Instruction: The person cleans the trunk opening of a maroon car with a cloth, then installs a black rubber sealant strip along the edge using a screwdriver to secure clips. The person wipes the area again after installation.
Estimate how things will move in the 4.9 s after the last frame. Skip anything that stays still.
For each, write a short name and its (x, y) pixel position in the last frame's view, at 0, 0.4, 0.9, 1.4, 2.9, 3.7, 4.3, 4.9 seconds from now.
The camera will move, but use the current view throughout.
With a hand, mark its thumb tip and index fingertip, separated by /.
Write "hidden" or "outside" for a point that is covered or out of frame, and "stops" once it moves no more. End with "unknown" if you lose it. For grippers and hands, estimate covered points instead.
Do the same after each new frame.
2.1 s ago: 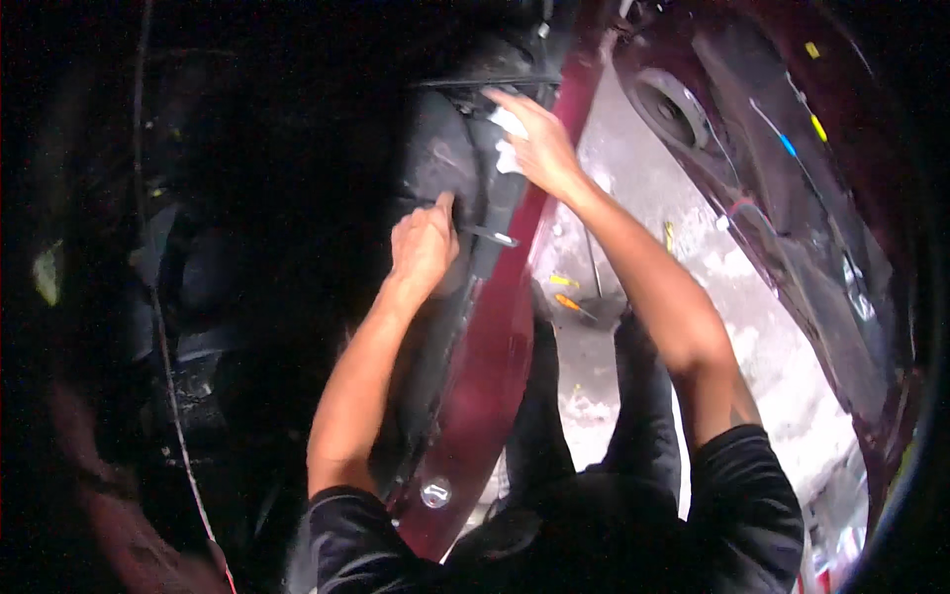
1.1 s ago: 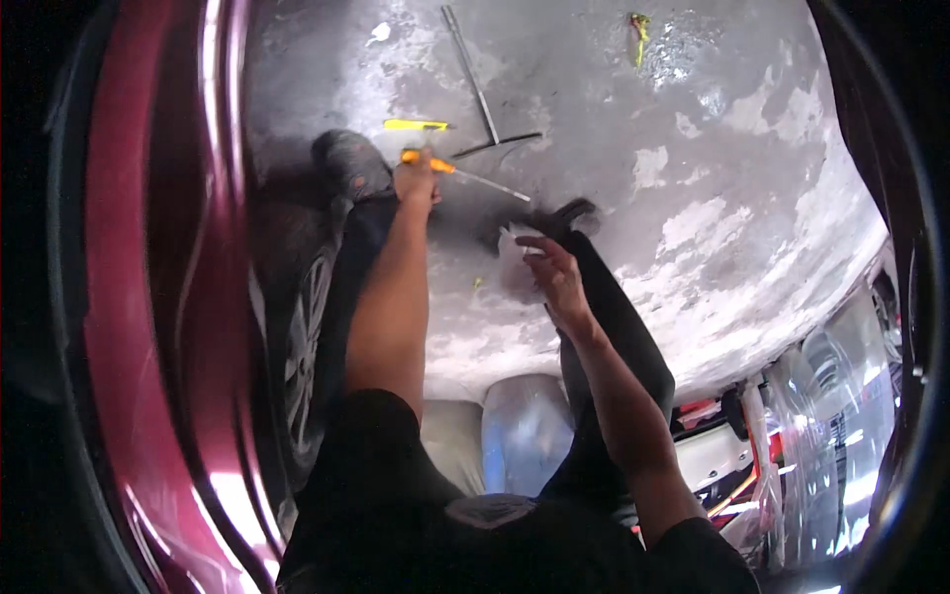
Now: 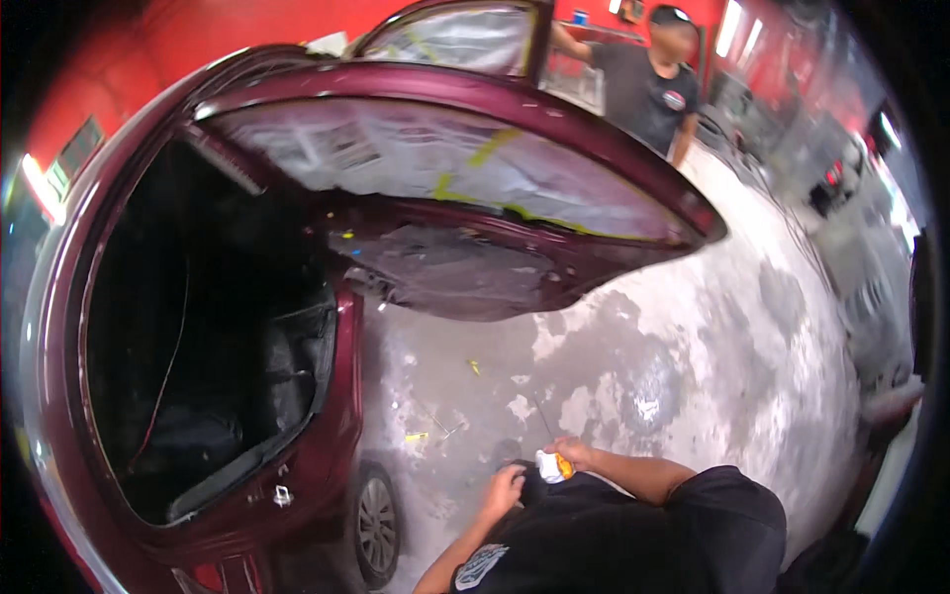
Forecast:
white cloth: (549, 466) (584, 466) (671, 363) (638, 326) (519, 208) (420, 192) (374, 230) (363, 232)
yellow-handled screwdriver: (560, 459) (596, 462) (680, 355) (658, 324) (518, 199) (412, 185) (318, 184) (321, 186)
left hand: (521, 478)/(521, 469) (505, 483)/(502, 491) (670, 369)/(671, 371) (639, 315)/(627, 309) (511, 230)/(509, 231) (440, 197)/(440, 205) (382, 227)/(377, 232) (375, 231)/(364, 236)
right hand: (542, 450)/(541, 454) (587, 449)/(578, 449) (677, 356)/(670, 352) (639, 318)/(636, 323) (520, 201)/(521, 206) (416, 189)/(412, 194) (319, 187)/(315, 186) (370, 223)/(361, 222)

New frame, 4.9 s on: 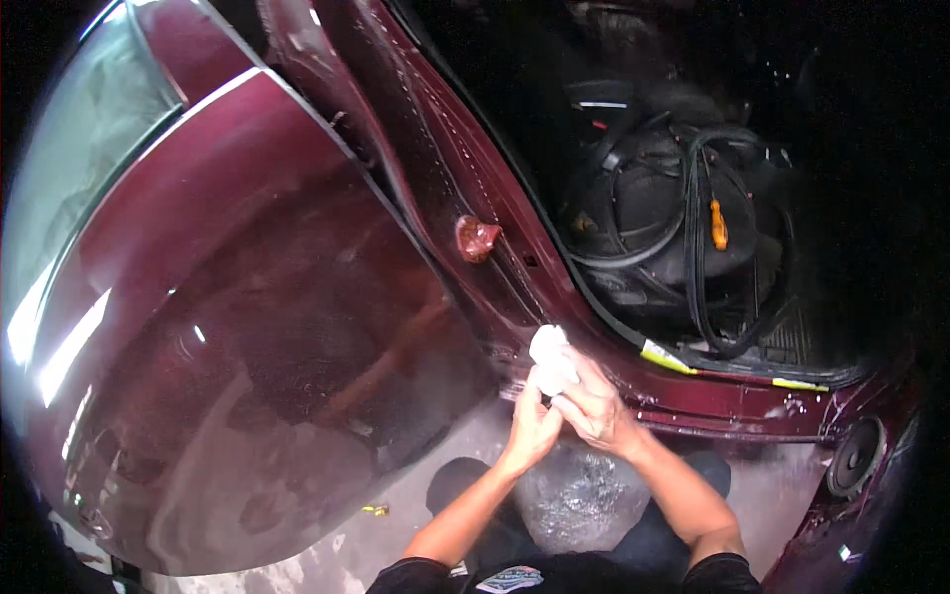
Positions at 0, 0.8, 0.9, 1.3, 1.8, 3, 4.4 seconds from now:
white cloth: (552, 359) (469, 185) (453, 161) (518, 216) (518, 184) (656, 338) (662, 201)
black pillar trim strip: (512, 160) (512, 160) (512, 160) (512, 160) (512, 160) (512, 160) (580, 219)
left hand: (571, 396)/(558, 363) (571, 433)/(573, 415) (562, 443)/(566, 428) (562, 457)/(565, 446) (536, 468)/(537, 457) (519, 413)/(508, 384) (582, 210)/(576, 202)
right hand: (576, 378)/(571, 349) (502, 234)/(483, 214) (490, 195)/(472, 179) (536, 286)/(516, 262) (532, 274)/(526, 245) (650, 358)/(652, 347) (584, 248)/(588, 239)

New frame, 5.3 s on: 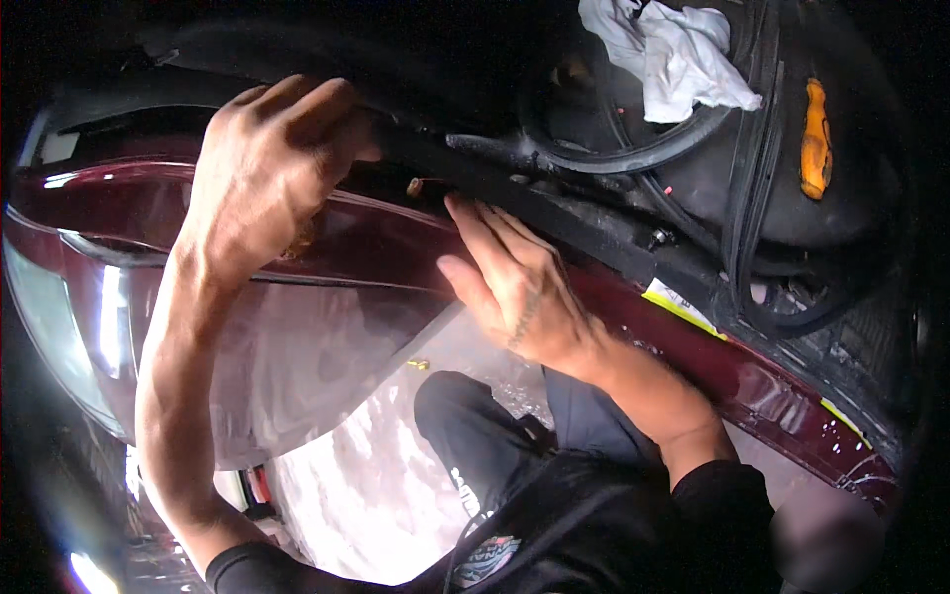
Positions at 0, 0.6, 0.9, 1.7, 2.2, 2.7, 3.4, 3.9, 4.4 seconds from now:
small black door switch: hidden hidden hidden hidden hidden (365, 314) (386, 274) (388, 232) (385, 222)
black pillar trim strip: (423, 153) (421, 157) (392, 155) (408, 139) (412, 120) (405, 128) stops
left hand: (341, 160)/(351, 144) (318, 163)/(336, 137) (316, 149)/(296, 153) (343, 129)/(329, 126) (341, 113)/(335, 97) (385, 320)/(331, 272) (404, 272)/(356, 256) (407, 232)/(370, 227) (402, 227)/(363, 218)
right hand: (450, 266)/(453, 201) (396, 242)/(413, 170) (418, 239)/(395, 186) (434, 219)/(400, 186) (436, 197)/(413, 176) (425, 205)/(392, 177) (426, 207)/(394, 179) (428, 208)/(392, 175) (431, 203)/(393, 166)

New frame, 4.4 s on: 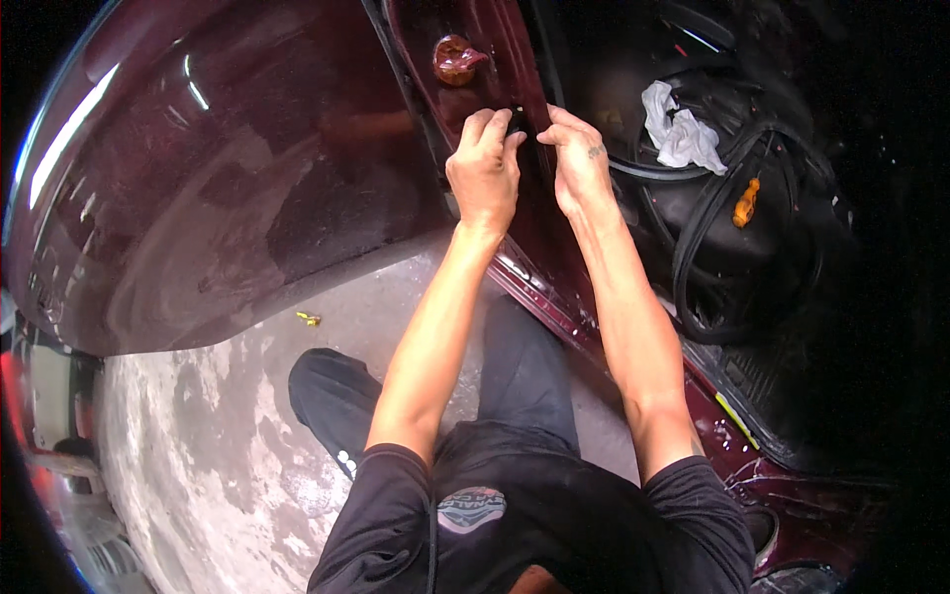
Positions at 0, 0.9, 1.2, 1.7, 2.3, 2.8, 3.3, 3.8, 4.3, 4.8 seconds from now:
black pillar trim strip: (554, 89) (557, 90) (558, 86) (567, 86) stops

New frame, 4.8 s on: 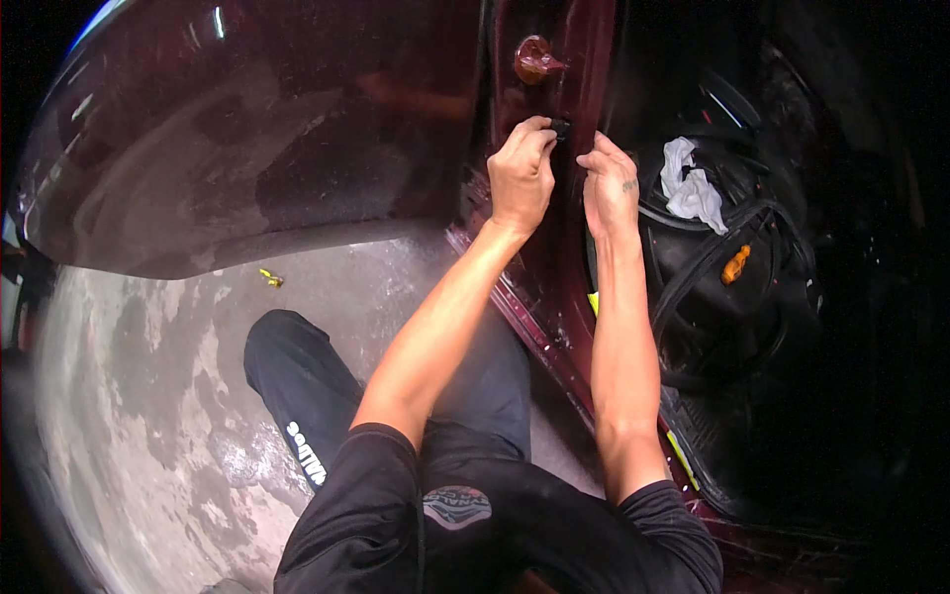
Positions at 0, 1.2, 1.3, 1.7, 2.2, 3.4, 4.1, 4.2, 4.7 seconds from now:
yellow-handled screwdriver: (739, 258) (739, 258) (739, 258) (739, 258) (739, 258) (737, 274) (430, 286) (425, 278) (448, 252)
black pillar trim strip: (616, 113) (611, 116) (606, 120) (604, 132) (607, 121) (605, 140) stops
left hand: (548, 140)/(550, 133) (553, 141)/(555, 131) (556, 144)/(557, 135) (553, 136)/(549, 120) (556, 124)/(570, 111) (553, 135)/(562, 109) (419, 308)/(424, 288) (411, 303)/(417, 284) (430, 282)/(437, 256)
right hand: (581, 156)/(575, 123) (595, 171)/(585, 132) (627, 191)/(611, 151) (626, 188)/(633, 166) (589, 169)/(607, 138) (751, 252)/(760, 250) (518, 206)/(503, 192) (517, 176)/(506, 161) (531, 146)/(534, 131)

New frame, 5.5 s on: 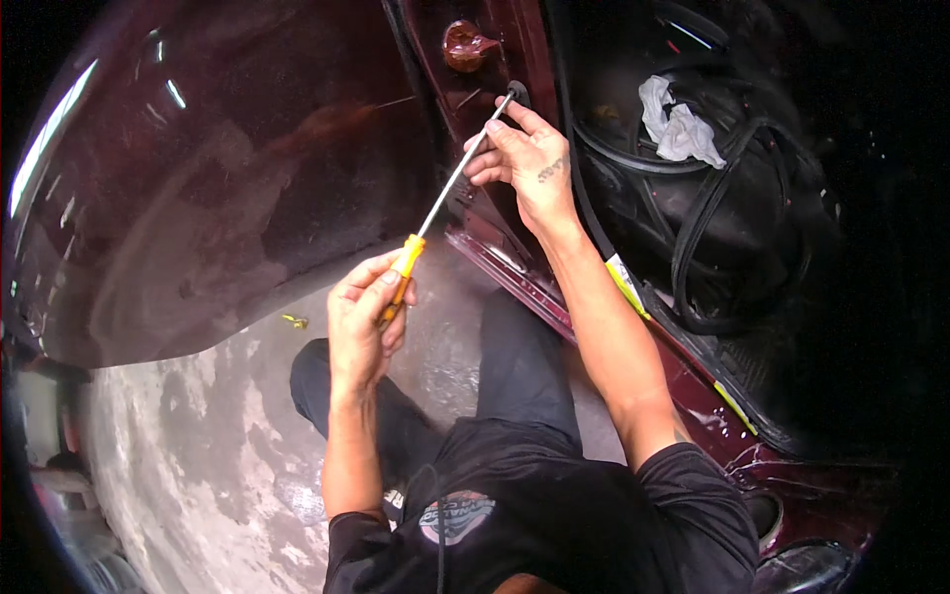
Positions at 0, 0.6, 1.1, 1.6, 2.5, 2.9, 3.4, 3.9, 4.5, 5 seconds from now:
yellow-handled screwdriver: (414, 244) (362, 214) (358, 220) (358, 215) (350, 220) (342, 216) (342, 202) (342, 209) (356, 227) (353, 219)
left hand: (392, 272)/(407, 252) (347, 245)/(360, 209) (331, 259)/(349, 225) (345, 251)/(356, 218) (340, 260)/(325, 217) (335, 246)/(335, 215) (332, 236)/(347, 187) (320, 226)/(327, 188) (323, 229)/(355, 238) (325, 234)/(350, 228)
right hand: (492, 122)/(491, 103) (448, 141)/(421, 144) (450, 127)/(434, 135) (441, 129)/(429, 129) (449, 123)/(433, 119) (449, 113)/(434, 114) (454, 102)/(436, 107) (454, 102)/(438, 102) (463, 102)/(446, 103) (475, 103)/(459, 99)

